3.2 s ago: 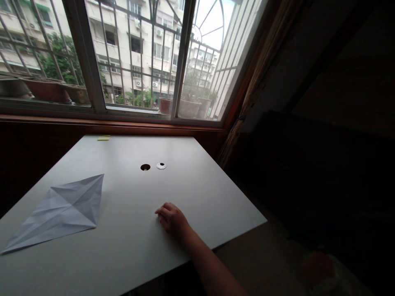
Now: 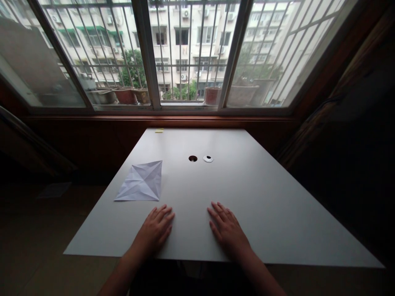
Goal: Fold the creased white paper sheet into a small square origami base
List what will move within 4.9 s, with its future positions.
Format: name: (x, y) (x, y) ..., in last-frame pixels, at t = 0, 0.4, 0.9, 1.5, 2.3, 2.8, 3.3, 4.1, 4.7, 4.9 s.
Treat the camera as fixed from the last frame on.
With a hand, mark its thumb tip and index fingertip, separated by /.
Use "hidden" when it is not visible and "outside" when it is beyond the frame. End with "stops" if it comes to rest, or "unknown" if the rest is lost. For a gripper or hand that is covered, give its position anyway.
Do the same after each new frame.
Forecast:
left hand: (169, 227)/(176, 215) (173, 212)/(182, 204) (173, 215)/(181, 209) (176, 217)/(183, 206) (196, 209)/(198, 189) (196, 209)/(198, 189) unknown
right hand: (213, 224)/(208, 209) (209, 221)/(205, 205) (210, 222)/(206, 207) (214, 223)/(210, 205) (200, 209)/(198, 189) (200, 210)/(197, 189) unknown

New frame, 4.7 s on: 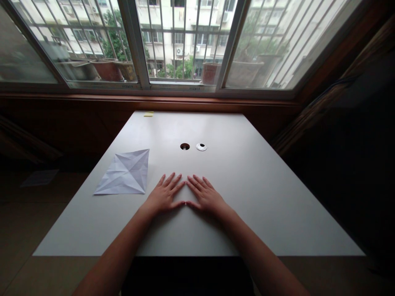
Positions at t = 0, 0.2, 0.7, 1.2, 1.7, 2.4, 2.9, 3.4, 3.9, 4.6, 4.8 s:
creased white paper sheet: (127, 173) (127, 173) (127, 173) (127, 173) (127, 173) (126, 172) (160, 175) (178, 184) (184, 179) (182, 169) (183, 168)

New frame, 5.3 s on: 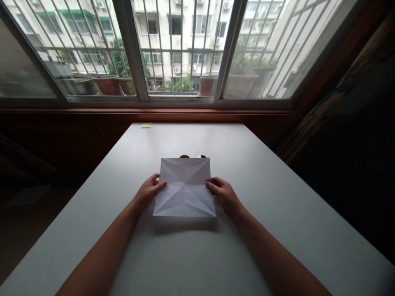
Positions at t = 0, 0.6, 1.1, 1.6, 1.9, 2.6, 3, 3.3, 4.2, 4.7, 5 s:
creased white paper sheet: (185, 186) (186, 183) (187, 188) (188, 188) (189, 181) (188, 175) (188, 174) (190, 175) (191, 178) (189, 188) (192, 199)
left hand: (166, 183)/(166, 177) (167, 183)/(169, 176) (167, 184)/(170, 182) (168, 195)/(173, 185) (171, 192)/(172, 190) (170, 184)/(165, 183) (166, 181)/(160, 172) (175, 191)/(178, 181) (171, 189)/(175, 185) (173, 184)/(174, 186) (181, 190)/(181, 192)
right hand: (208, 183)/(207, 182) (212, 180)/(209, 172) (206, 193)/(202, 185) (206, 194)/(203, 188) (206, 192)/(204, 189) (207, 185)/(211, 185) (210, 181)/(215, 172) (209, 183)/(212, 175) (211, 186)/(211, 172) (205, 191)/(201, 188) (204, 190)/(203, 194)

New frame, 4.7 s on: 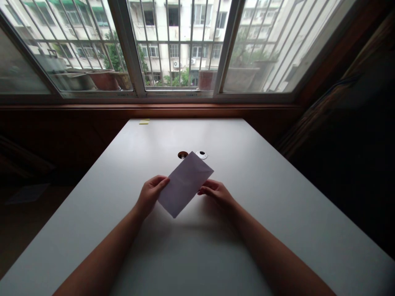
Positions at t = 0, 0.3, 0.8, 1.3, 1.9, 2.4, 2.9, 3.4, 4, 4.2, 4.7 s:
creased white paper sheet: (185, 184) (188, 196) (191, 207) (189, 216) (190, 219) (189, 205) (188, 203) (189, 198) stops
left hand: (168, 181)/(169, 183) (176, 187)/(177, 189) (180, 197)/(177, 202) (179, 190)/(183, 192) (179, 192)/(183, 197) (180, 199)/(180, 202) (179, 193)/(178, 198) (178, 194)/(179, 195) (177, 190)/(176, 194) stops
right hand: (201, 188)/(198, 184) (200, 186)/(200, 190) (199, 190)/(198, 195) (196, 198)/(191, 197) (199, 191)/(197, 194) (204, 182)/(205, 188) (205, 180)/(207, 188) (206, 179)/(207, 185) (207, 179)/(207, 185) (206, 178)/(208, 186) (207, 178)/(210, 187)

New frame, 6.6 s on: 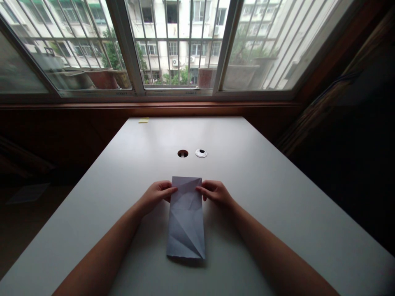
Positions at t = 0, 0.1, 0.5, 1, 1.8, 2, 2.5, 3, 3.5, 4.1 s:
creased white paper sheet: (186, 215) (186, 215) (185, 211) (186, 206) (187, 203) (188, 202) (187, 195) (188, 191) (185, 182) (181, 165)
left hand: (177, 188)/(178, 192) (177, 188)/(178, 191) (176, 186)/(177, 189) (174, 183)/(175, 188) (175, 186)/(175, 191) (175, 186)/(176, 190) (176, 189)/(176, 195) (178, 192)/(178, 197) (169, 180)/(169, 181) (161, 178)/(164, 175)
right hand: (198, 189)/(198, 193) (198, 189)/(198, 192) (198, 188)/(197, 192) (198, 189)/(198, 192) (199, 187)/(199, 190) (199, 186)/(199, 189) (203, 181)/(202, 184) (204, 179)/(202, 182) (203, 180)/(202, 183) (199, 189)/(198, 190)

